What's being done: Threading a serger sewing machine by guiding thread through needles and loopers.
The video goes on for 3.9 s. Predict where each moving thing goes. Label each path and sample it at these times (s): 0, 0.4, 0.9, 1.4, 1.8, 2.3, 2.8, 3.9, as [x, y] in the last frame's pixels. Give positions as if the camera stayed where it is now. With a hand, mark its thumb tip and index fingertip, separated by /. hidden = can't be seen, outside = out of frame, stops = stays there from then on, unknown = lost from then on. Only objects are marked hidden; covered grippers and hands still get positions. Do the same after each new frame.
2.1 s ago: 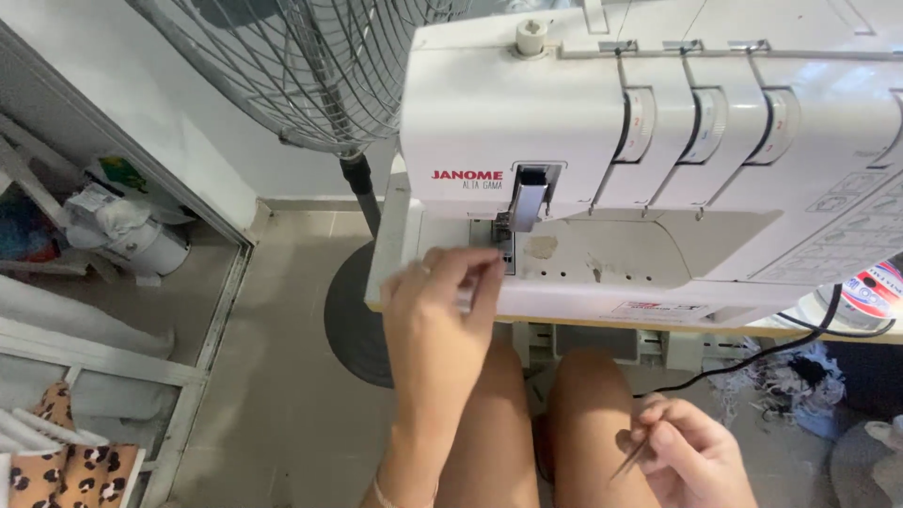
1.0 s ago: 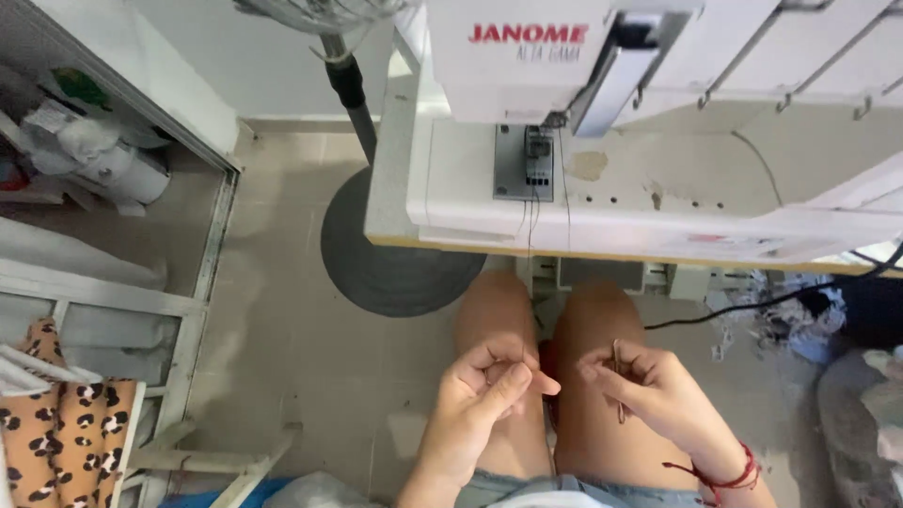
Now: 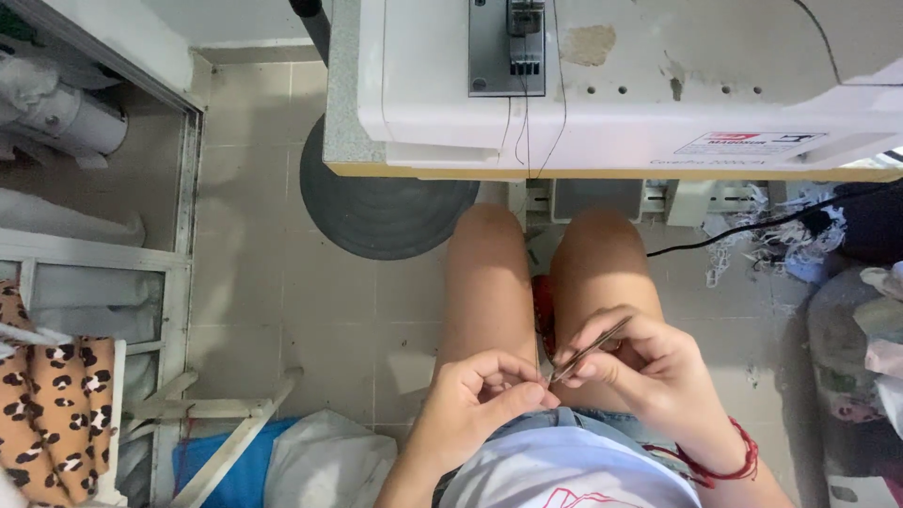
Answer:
metal tweezers: [590, 349] [582, 350] [576, 352] [692, 322] [637, 233] [542, 76] [545, 81] [586, 81]
thin dark thread: [531, 205] [531, 204] [532, 204] [523, 154] [510, 135] [486, 100] [487, 103] [517, 112]
left hand: [541, 390]/[541, 385] [543, 387]/[541, 386] [542, 386]/[544, 387] [484, 335]/[484, 322] [443, 116]/[444, 94] [429, 111]/[424, 79] [423, 112]/[424, 86] [464, 128]/[454, 91]
right hand: [579, 366]/[582, 363] [567, 370]/[564, 362] [561, 368]/[557, 370] [685, 326]/[711, 314] [555, 79]/[489, 102] [542, 55]/[512, 64] [552, 60]/[518, 71] [567, 63]/[543, 71]

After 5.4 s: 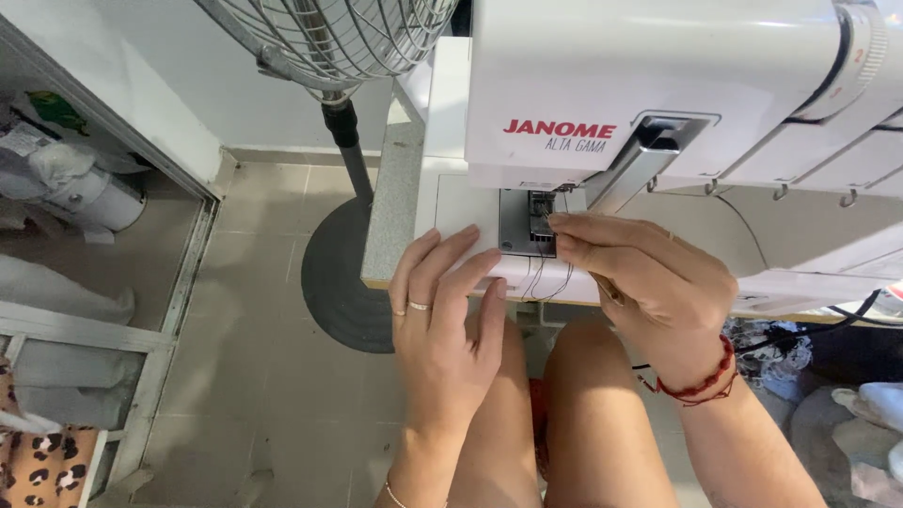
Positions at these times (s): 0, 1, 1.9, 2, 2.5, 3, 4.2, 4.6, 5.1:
metal tweezers: [587, 264] [586, 265] [584, 259] [584, 260] [584, 258] [585, 253] [608, 263] [601, 242] [594, 221]
right hand: [572, 246]/[556, 251] [583, 248]/[556, 247] [575, 251]/[556, 249] [570, 255]/[557, 251] [577, 244]/[555, 245] [589, 245]/[557, 245] [589, 248]/[566, 251] [647, 219]/[647, 212] [647, 213]/[682, 243]

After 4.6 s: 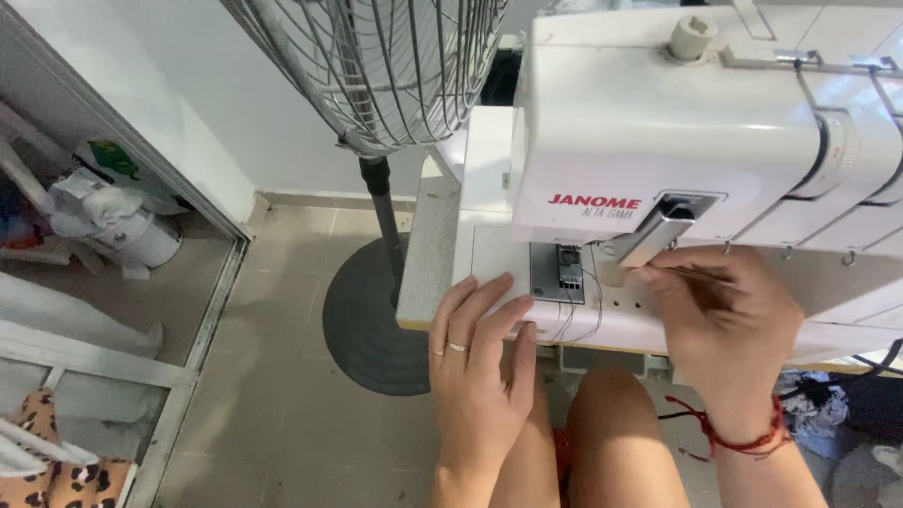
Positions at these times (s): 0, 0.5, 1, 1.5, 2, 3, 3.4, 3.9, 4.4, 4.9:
metal tweezers: [618, 287] [610, 268] [604, 252] [620, 250] [600, 250] [600, 248] [597, 245] [773, 375] [676, 327] [724, 472]
thin dark thread: [570, 319] [570, 319] [567, 317] [580, 321] [566, 316] [569, 319] [567, 321] [471, 274] [464, 271] [460, 272]
thin dark thread: [600, 308] [600, 308] [600, 308] [600, 308] [600, 308] [600, 308] [600, 308] [600, 308] [600, 308] [615, 330]
left hand: [525, 324]/[527, 303] [512, 318]/[515, 302] [505, 316]/[506, 302] [509, 319]/[506, 306] [504, 321]/[508, 306] [514, 300]/[500, 292] [527, 235]/[518, 255] [351, 289]/[369, 297] [365, 317]/[372, 319] [373, 325]/[382, 324]
right hand: [660, 267]/[659, 261] [659, 261]/[693, 289] [620, 259]/[644, 243] [646, 251]/[695, 259] [617, 253]/[632, 230] [617, 253]/[633, 229] [609, 240]/[631, 203] [767, 373]/[771, 384] [643, 312]/[633, 275] [656, 469]/[645, 452]

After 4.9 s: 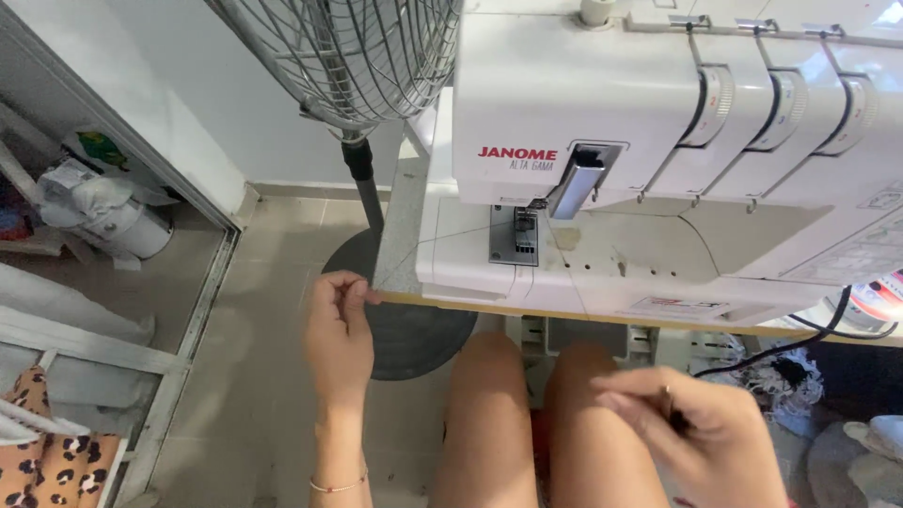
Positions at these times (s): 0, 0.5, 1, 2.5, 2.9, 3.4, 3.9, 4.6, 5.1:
metal tweezers: [666, 404] [687, 401] [697, 400] [681, 387] [562, 295] [541, 277] hidden hidden [573, 387]
thin dark thread: [437, 240] [447, 240] [459, 241] [499, 234] [501, 233] [501, 221] [508, 231] [442, 220] [458, 226]
thin dark thread: [573, 282] [579, 281] [586, 287] [589, 290] [582, 288] [573, 285] [563, 281] [563, 281] [542, 279]
left hand: [354, 287]/[363, 287] [554, 259]/[502, 238] [402, 253]/[391, 267] [484, 242]/[489, 242] [488, 236]/[490, 235] [487, 232]/[489, 232] [496, 243]/[499, 240] [376, 252]/[382, 262] [562, 325]/[538, 302]
right hand: [607, 405]/[599, 391] [634, 383]/[624, 374] [643, 381]/[635, 371] [631, 374]/[632, 339] [517, 270]/[533, 252] [514, 258]/[508, 261] [523, 437]/[551, 432] [571, 339]/[571, 323] [537, 384]/[532, 381]

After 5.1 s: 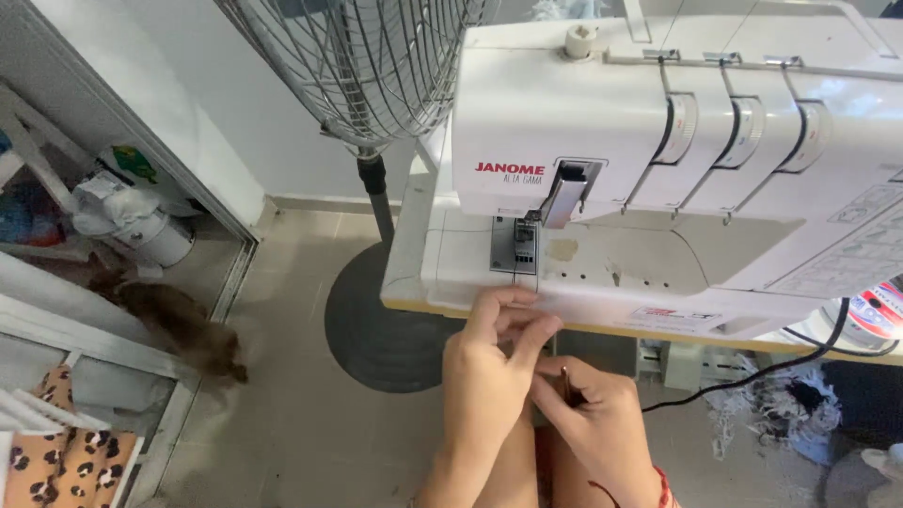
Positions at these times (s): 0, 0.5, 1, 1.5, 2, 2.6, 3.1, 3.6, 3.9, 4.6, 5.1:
metal tweezers: [567, 385] hidden hidden hidden [752, 466] [621, 452] [589, 453] [585, 451] [609, 443] [563, 268] [565, 271]
thin dark thread: [539, 282] [543, 289] [546, 296] [534, 306] [548, 302] [550, 304] [552, 301] [553, 302] [550, 296] [539, 264] [539, 272]
left hand: [554, 321]/[532, 301] [557, 283]/[567, 285] [561, 362]/[561, 357] [545, 372]/[550, 370] [576, 440]/[578, 445] [568, 486]/[568, 486] [560, 485]/[560, 489] [561, 481]/[559, 486] [543, 464]/[544, 458] [499, 250]/[488, 221] [495, 250]/[482, 223]
right hand: [533, 382]/[528, 379] outside/[883, 304] [809, 260]/[825, 273] outside [806, 418]/[771, 436] [608, 465]/[609, 457] [579, 466]/[577, 465] [573, 458]/[573, 461] [600, 443]/[606, 442] [574, 255]/[548, 260] [571, 256]/[555, 261]

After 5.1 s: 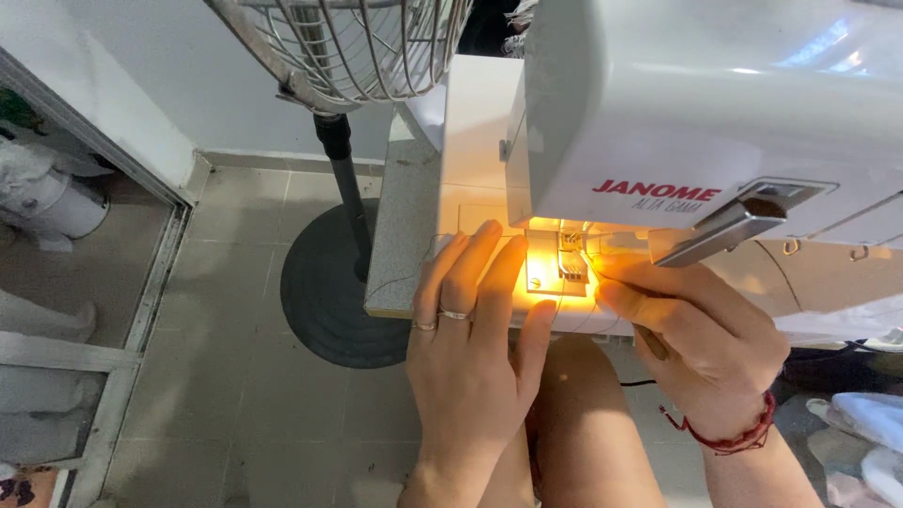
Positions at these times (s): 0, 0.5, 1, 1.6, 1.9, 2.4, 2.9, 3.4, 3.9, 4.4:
metal tweezers: [626, 310] [629, 312] [630, 305] [637, 301] [636, 296] [754, 300] [681, 250] [648, 250] [692, 249] [743, 310]
thin dark thread: [593, 313] [594, 314] [601, 315] [605, 317] [605, 316] [607, 312] [607, 312] [606, 312] [599, 307] [633, 314]
left hand: [544, 297]/[517, 249] [548, 300]/[521, 252] [553, 299]/[526, 250] [555, 305]/[527, 260] [553, 307]/[528, 256] [553, 305]/[526, 269] [557, 309]/[527, 266] [556, 306]/[529, 266] [558, 309]/[528, 265] [569, 316]/[534, 275]
right hand: [634, 288]/[614, 296] [636, 288]/[615, 299] [642, 282]/[614, 294] [630, 283]/[621, 287] [634, 278]/[630, 286] [693, 264]/[698, 270] [683, 235]/[648, 239] [659, 244]/[644, 235] [702, 242]/[681, 242] [740, 291]/[725, 303]

